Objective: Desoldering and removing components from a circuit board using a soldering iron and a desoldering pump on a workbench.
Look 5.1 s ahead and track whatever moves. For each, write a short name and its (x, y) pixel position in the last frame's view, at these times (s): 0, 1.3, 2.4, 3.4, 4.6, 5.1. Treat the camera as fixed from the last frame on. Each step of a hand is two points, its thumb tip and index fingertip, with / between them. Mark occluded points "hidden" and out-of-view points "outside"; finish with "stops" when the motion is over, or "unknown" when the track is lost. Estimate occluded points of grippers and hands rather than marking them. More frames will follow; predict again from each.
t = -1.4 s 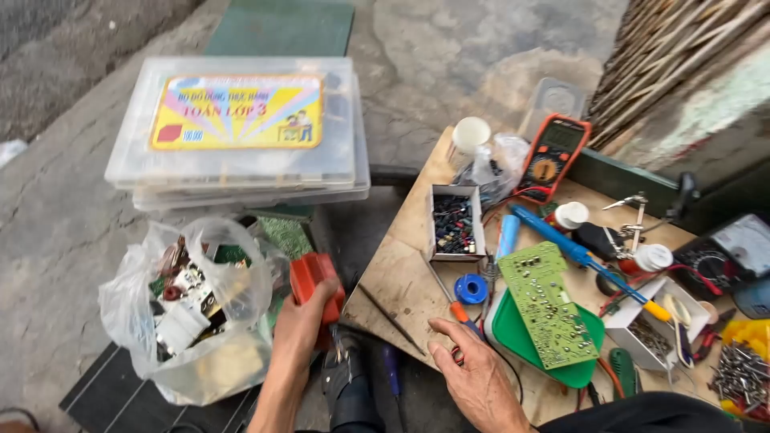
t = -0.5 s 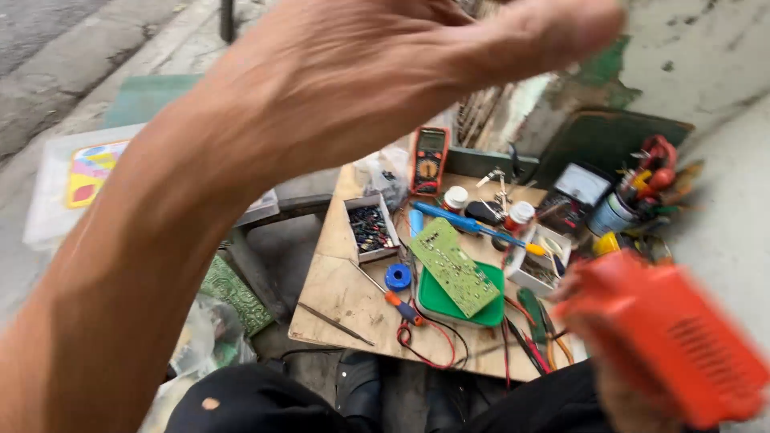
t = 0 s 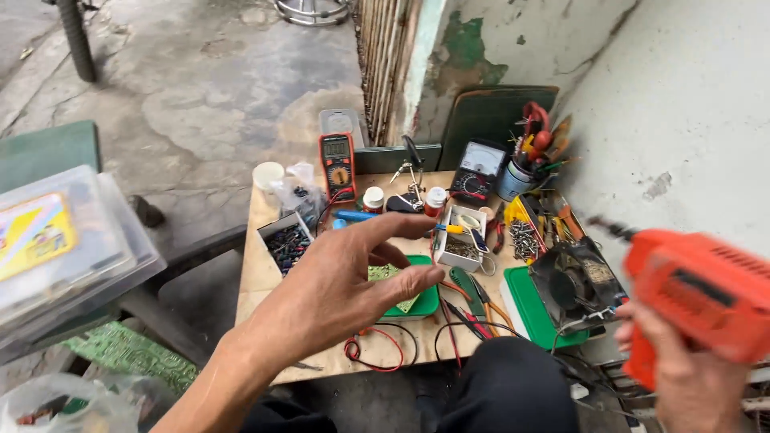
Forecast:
orange soldering gun: (698, 295) (500, 242) (574, 239) (567, 194) (530, 183) (541, 186)
green circuit board with heatsink: (391, 283) (391, 283) (391, 283) (391, 283) (390, 267) (385, 270)
left hand: (437, 275)/(440, 229) (360, 238)/(354, 213) (345, 246)/(328, 229) (420, 322)/(407, 314) (393, 271)/(381, 284) (401, 268)/(369, 285)
right hand: (633, 298)/(631, 305) (485, 259)/(485, 277) (543, 253)/(547, 266) (537, 170)/(544, 161) (501, 176)/(504, 178) (510, 179)/(515, 183)

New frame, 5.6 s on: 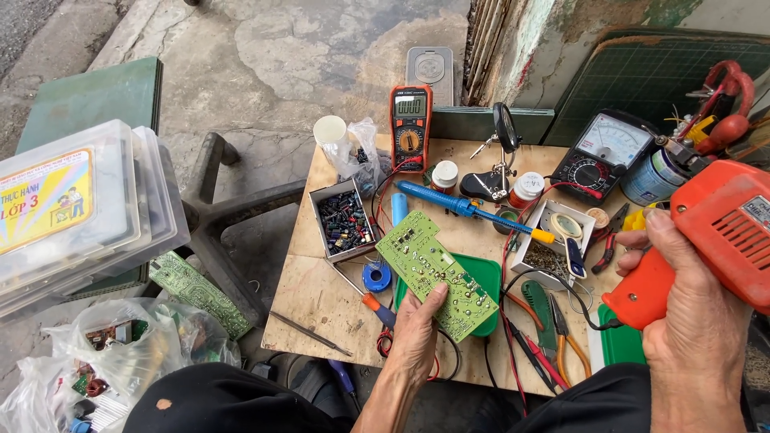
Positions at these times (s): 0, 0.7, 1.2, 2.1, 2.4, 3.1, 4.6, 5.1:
orange soldering gun: (712, 238) (696, 236) (671, 236) (646, 256) (637, 263) (630, 275) (660, 236) (670, 238)
green circuit board with heatsink: (437, 275) (397, 275) (368, 273) (400, 281) (413, 290) (427, 302) (419, 279) (434, 276)
left hand: (444, 285)/(438, 263) (377, 272)/(402, 274) (386, 284)/(384, 290) (401, 303)/(459, 272) (425, 315)/(477, 293) (444, 328)/(488, 310) (412, 280)/(393, 268) (425, 279)/(423, 267)
right hand: (652, 213)/(666, 215) (642, 214)/(653, 214) (632, 221)/(635, 216) (621, 223)/(625, 221) (615, 224)/(621, 222) (608, 224)/(613, 223) stops

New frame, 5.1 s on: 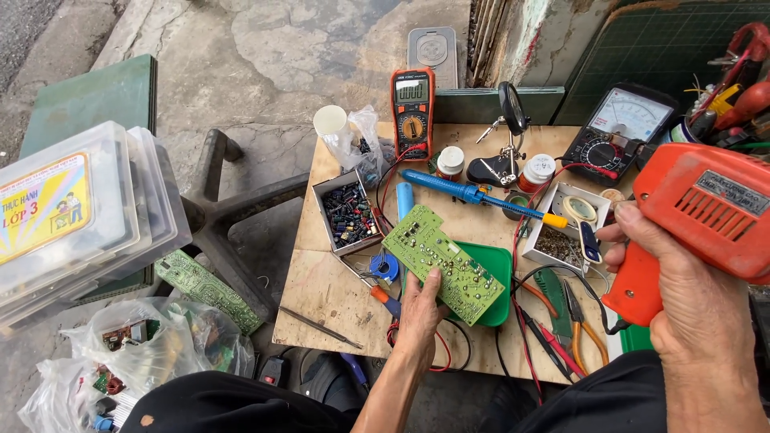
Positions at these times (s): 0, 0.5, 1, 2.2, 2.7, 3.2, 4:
orange soldering gun: (695, 216) (698, 218) (679, 212) (644, 210) (635, 220) (622, 230) (701, 209)
green circuit board with heatsink: (443, 265) (445, 267) (423, 236) (322, 201) stops
screwdriver with orange and dark handle: (381, 296) (381, 296) (381, 296) (381, 296) (381, 296) (384, 307) (439, 294)
left hand: (434, 268)/(432, 256) (433, 276)/(439, 272) (423, 252)/(403, 242) (325, 216)/(318, 214) (316, 249)/(324, 248) (383, 300)/(374, 299) (429, 292)/(426, 298)
right hand: (623, 207)/(628, 203) (626, 206)/(632, 204) (609, 203)/(622, 193) (591, 201)/(595, 198) (597, 204)/(595, 202) (591, 200)/(593, 199) (606, 200)/(613, 192)

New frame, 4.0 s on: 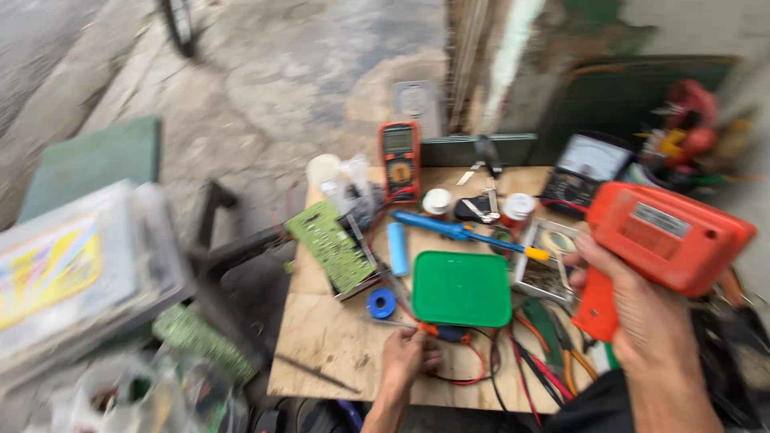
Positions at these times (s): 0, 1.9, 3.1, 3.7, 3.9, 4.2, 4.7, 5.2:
orange soldering gun: (659, 243) (689, 347) (583, 234) (575, 235) (568, 237) (561, 235) (556, 237) (553, 249)
green circuit board with heatsink: (330, 245) (330, 245) (338, 241) (346, 247) (343, 248) (342, 251) (338, 281) (357, 304)
small white box of dark components: (359, 259) hidden (365, 250) (369, 250) (367, 251) (367, 252) (363, 274) (381, 292)
looped piece of solder wire: hidden hidden (301, 247) (303, 246) (307, 252) (311, 263) (308, 294) (330, 326)
left hand: (426, 329)/(423, 335) (386, 231)/(392, 229) (322, 237)/(311, 248) (328, 237)/(314, 251) (327, 241)/(322, 260) (329, 252)/(325, 275) (326, 285)/(328, 306) (344, 310)/(348, 334)
right hand: (579, 238)/(585, 230) (676, 262)/(667, 263) (529, 235)/(532, 232) (525, 238)/(528, 236) (523, 236)/(526, 236) (512, 232)/(517, 236) (515, 238)/(522, 239) (511, 250)/(518, 245)

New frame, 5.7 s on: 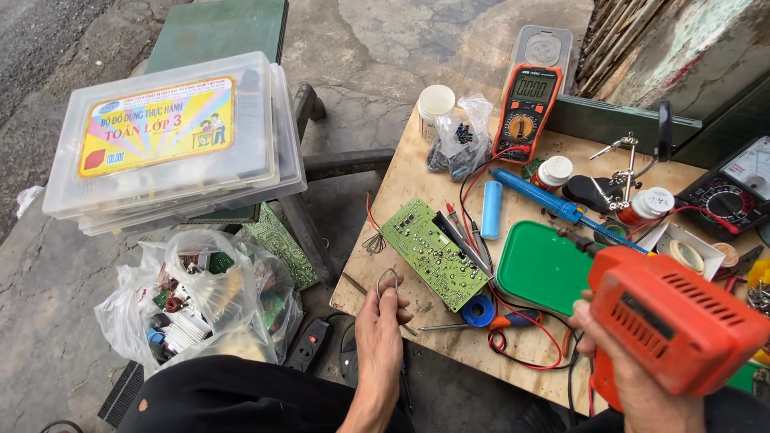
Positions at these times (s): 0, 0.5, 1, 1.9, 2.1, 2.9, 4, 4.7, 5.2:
orange soldering gun: (668, 322) (567, 366) (557, 354) (554, 351) (557, 350) (570, 351) (577, 354) (583, 357) (595, 363)
looped piece of solder wire: (389, 283) (394, 320) (410, 310) (402, 310) (393, 289) hidden hidden hidden hidden
left hand: (389, 293)/(401, 281) (381, 315)/(408, 309) (424, 313)/(426, 316) (412, 314)/(412, 305) (386, 286)/(388, 276) (442, 287)/(430, 258) (420, 268)/(451, 225) (432, 257)/(391, 218) (448, 232)/(376, 216)
right hand: (580, 310)/(612, 266) (512, 350)/(554, 330) (501, 340)/(523, 331) (499, 342)/(532, 324) (500, 339)/(518, 332) (514, 335)/(526, 330) (523, 338)/(524, 333) (531, 340)/(526, 337) (541, 342)/(534, 346)

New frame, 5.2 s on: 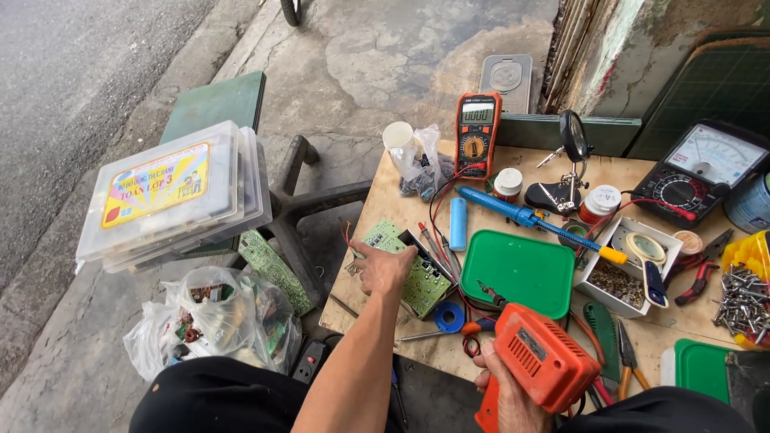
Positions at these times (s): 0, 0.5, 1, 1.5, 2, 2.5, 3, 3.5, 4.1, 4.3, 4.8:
green circuit board with heatsink: (407, 267) (406, 264) (382, 263) (351, 285) (352, 291) (353, 293) (350, 292) (347, 290) (353, 289) stops
left hand: (414, 249)/(350, 242) (410, 244)/(344, 232) (368, 263)/(345, 237) (322, 270)/(377, 241) (328, 278)/(382, 246) (323, 283)/(390, 254) (321, 280)/(385, 254) (324, 278)/(383, 251) (327, 276)/(381, 257) (328, 275)/(387, 257) (327, 280)/(392, 259)

